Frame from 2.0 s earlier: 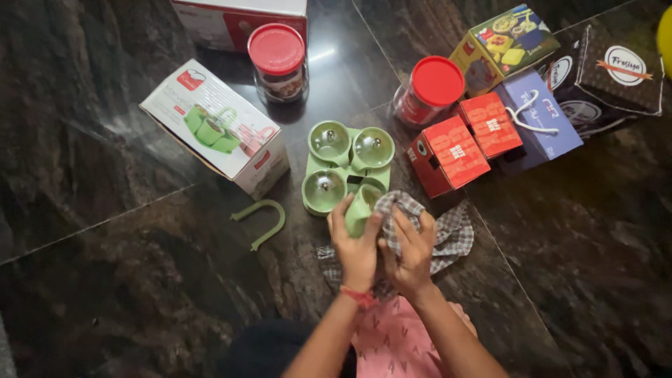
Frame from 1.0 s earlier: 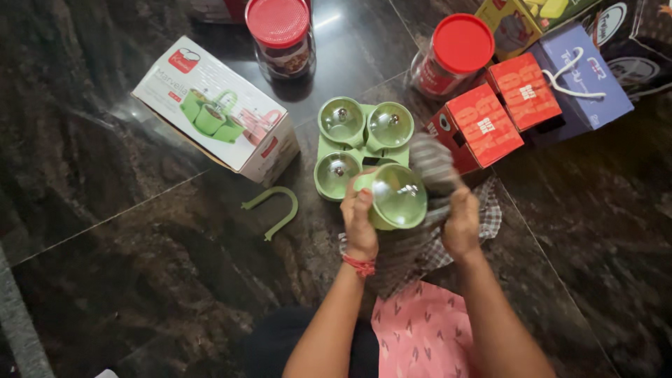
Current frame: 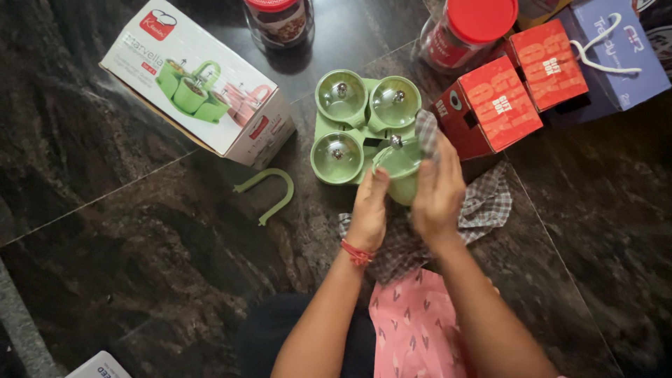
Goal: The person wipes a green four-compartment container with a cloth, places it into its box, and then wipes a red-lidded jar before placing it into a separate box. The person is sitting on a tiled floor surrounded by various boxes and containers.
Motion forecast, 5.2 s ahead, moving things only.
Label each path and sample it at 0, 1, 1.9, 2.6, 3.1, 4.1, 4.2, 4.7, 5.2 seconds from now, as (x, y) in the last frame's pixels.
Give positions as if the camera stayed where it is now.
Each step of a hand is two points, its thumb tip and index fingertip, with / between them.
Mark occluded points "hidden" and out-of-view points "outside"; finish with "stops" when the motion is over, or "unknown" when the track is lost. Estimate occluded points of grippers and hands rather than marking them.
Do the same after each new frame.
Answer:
green cup with clear lid: (400, 168) (402, 174) (409, 163) (399, 171) (420, 176) (382, 160) (380, 158) (379, 160) (375, 166)
checkered cloth: (436, 210) (429, 210) (437, 216) (438, 219) (427, 226) (422, 222) stops
left hand: (377, 170)/(394, 154) (414, 186)/(387, 155) (421, 192)/(376, 137) (425, 184)/(365, 147) (417, 190)/(392, 162) (366, 183)/(343, 149) (367, 184)/(343, 149) (368, 181)/(342, 149) (331, 167)/(298, 141)
right hand: (425, 162)/(435, 135) (402, 207)/(434, 149) (437, 182)/(429, 173) (406, 203)/(431, 157) (409, 193)/(440, 150) (372, 183)/(407, 142) (370, 184)/(405, 141) (373, 178)/(404, 144) (403, 177)/(433, 143)

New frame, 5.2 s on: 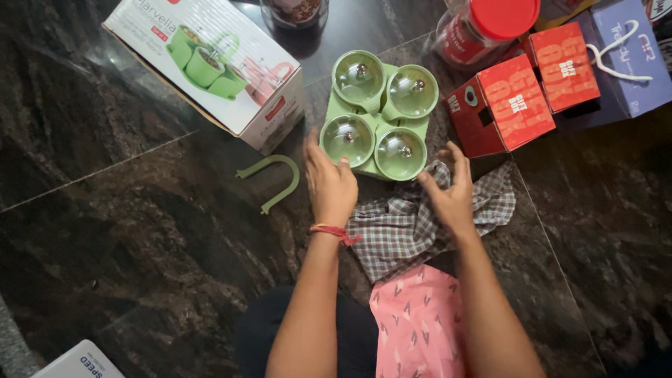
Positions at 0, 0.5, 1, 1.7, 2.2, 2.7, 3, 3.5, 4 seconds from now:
green U-shaped handle: (272, 181) (272, 181) (270, 180) (397, 143) (388, 136) (360, 137) (342, 143) (277, 148) (277, 148)
left hand: (344, 159)/(311, 129) (327, 166)/(308, 143) (314, 187)/(307, 185) (392, 193)/(406, 169) (333, 160)/(322, 135) (353, 172)/(339, 142) (284, 150)/(275, 146) (218, 146)/(216, 128) (217, 149)/(235, 138)
right hand: (415, 174)/(448, 141) (433, 193)/(449, 148) (383, 196)/(392, 167) (425, 161)/(420, 146) (422, 131)/(416, 116) (399, 115)/(401, 106) (369, 130)/(374, 119) (228, 130)/(238, 53) (218, 138)/(226, 26)

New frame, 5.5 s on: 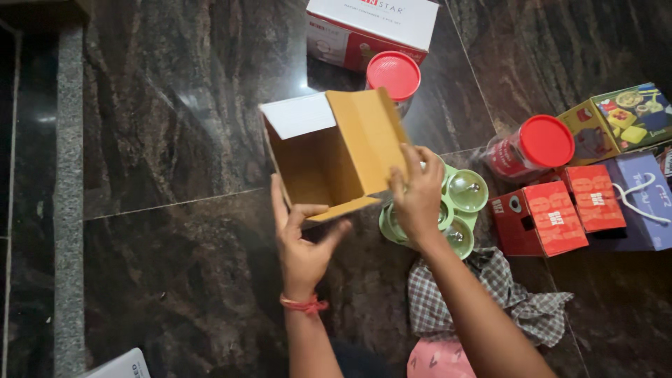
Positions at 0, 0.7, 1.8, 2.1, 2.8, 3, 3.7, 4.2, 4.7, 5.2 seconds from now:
green cup with clear lid: (457, 237) (457, 237) (457, 237) (457, 237) (457, 237) (457, 237) (457, 237) (457, 237) (444, 234) (445, 239)
green U-shaped handle: (438, 213) (438, 213) (438, 213) (438, 213) (438, 213) (438, 213) (438, 213) (438, 213) (414, 203) (416, 207)
Marvella cardboard box: (331, 158) (307, 168) (275, 182) (275, 184) (273, 183) (277, 180) (280, 176) stops
left hand: (344, 225)/(323, 211) (350, 211)/(302, 173) (341, 215)/(309, 185) (336, 216)/(303, 191) (327, 220)/(308, 183) (333, 221)/(315, 183) (332, 222)/(314, 183) (332, 221)/(314, 183) (338, 210)/(315, 181) (403, 263)/(379, 238)
right hand: (395, 168)/(406, 149) (358, 197)/(348, 190) (436, 197)/(444, 189) (361, 209)/(357, 200) (322, 155)/(322, 127) (324, 144)/(319, 131) (479, 224)/(474, 220) (476, 216)/(476, 190) (469, 221)/(471, 190) (470, 225)/(467, 193)

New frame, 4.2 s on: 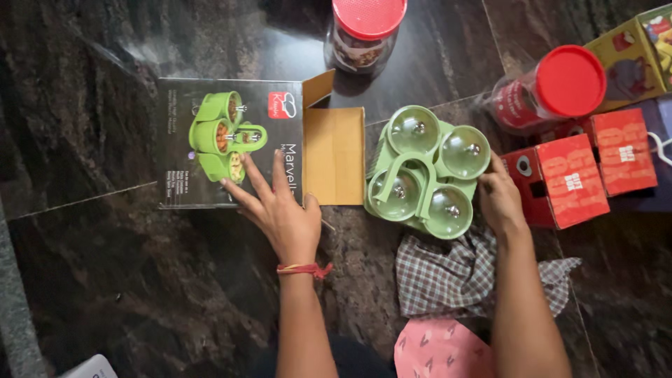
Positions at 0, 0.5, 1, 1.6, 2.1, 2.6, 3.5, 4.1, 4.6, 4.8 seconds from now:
green cup with clear lid: (446, 211) (440, 215) (441, 220) (442, 222) (442, 221) (448, 227) (401, 240) (380, 195) (329, 178) (314, 178)
green multi-cup container tray: (428, 173) (425, 176) (425, 179) (428, 179) (428, 178) (441, 180) (433, 188) (421, 157) (380, 145) (364, 145)
green U-shaped handle: (407, 184) (403, 185) (405, 188) (409, 185) (409, 184) (425, 182) (424, 178) (409, 137) (349, 123) (330, 127)
left hand: (307, 198)/(279, 154) (310, 189)/(276, 157) (393, 237)/(367, 206) (406, 237)/(374, 188) (407, 238)/(385, 201) (424, 229)/(364, 190) (383, 226)/(349, 164) (314, 178)/(273, 155) (305, 203)/(266, 159) (305, 201)/(265, 160)
right hand: (479, 178)/(482, 146) (470, 186)/(475, 147) (471, 191)/(471, 150) (486, 158)/(476, 146) (491, 146)/(473, 134) (533, 149)/(481, 150) (516, 168)/(482, 164) (487, 154)/(464, 149) (442, 139)/(421, 138) (421, 137)/(401, 136)

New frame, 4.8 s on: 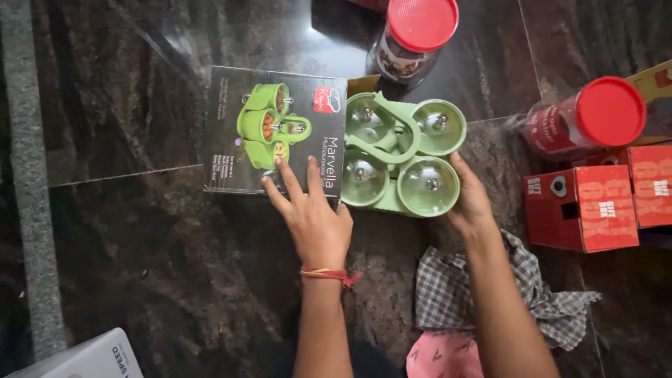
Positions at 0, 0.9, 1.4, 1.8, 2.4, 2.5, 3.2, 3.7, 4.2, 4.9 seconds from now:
green cup with clear lid: (362, 178) (349, 172) hidden hidden hidden hidden hidden hidden hidden hidden
green multi-cup container tray: (399, 155) (373, 148) (366, 147) (364, 147) (361, 141) (361, 142) (447, 162) (440, 156) hidden hidden
green U-shaped handle: (388, 131) (361, 122) (354, 124) (353, 125) (349, 123) (349, 124) hidden hidden hidden hidden
Marvella cardboard box: (277, 133) (276, 131) (275, 132) (274, 134) (274, 133) (274, 134) (366, 153) stops
left hand: (343, 202)/(312, 159) (340, 202)/(307, 158) (340, 201)/(307, 158) (341, 200)/(307, 158) (344, 200)/(309, 160) (337, 189)/(297, 162) (342, 189)/(297, 177) (346, 180)/(306, 180) (348, 180)/(303, 178) (419, 203)/(401, 161)
right hand: (456, 153)/(435, 151) (418, 146)/(404, 150) (406, 145)/(393, 142) (390, 160)/(400, 147) (385, 163)/(396, 144) (388, 161)/(394, 146) (486, 181)/(460, 171) (487, 173)/(451, 170) (462, 178)/(414, 180) (432, 176)/(416, 178)

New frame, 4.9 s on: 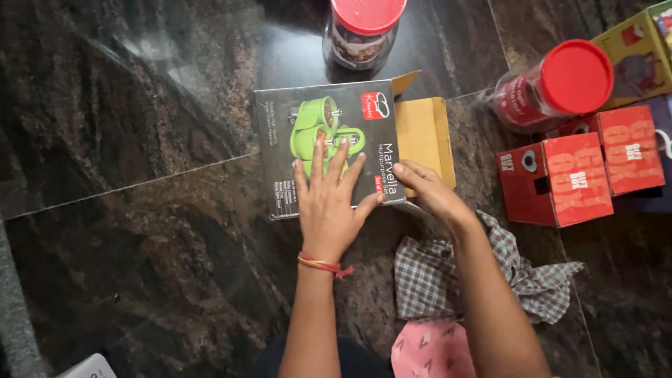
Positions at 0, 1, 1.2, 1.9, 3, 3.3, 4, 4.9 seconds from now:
green multi-cup container tray: hidden hidden hidden hidden (422, 187) (420, 191) (443, 188) (441, 182)
Marvella cardboard box: (331, 149) (345, 175) (345, 176) (388, 208) (434, 189) (437, 196) (439, 194) (439, 190)
left hand: (383, 198)/(361, 156) (312, 177)/(247, 151) (322, 180)/(253, 151) (344, 191)/(318, 198) (377, 240)/(356, 170) (373, 262)/(357, 162) (377, 211)/(362, 169) (370, 205)/(352, 153)
right hand: (398, 167)/(384, 169) (420, 192)/(431, 175) (416, 193)/(412, 176) (458, 177)/(437, 176) (544, 237)/(526, 184) (517, 242)/(517, 190) (505, 222)/(523, 179) (520, 188)/(561, 141)

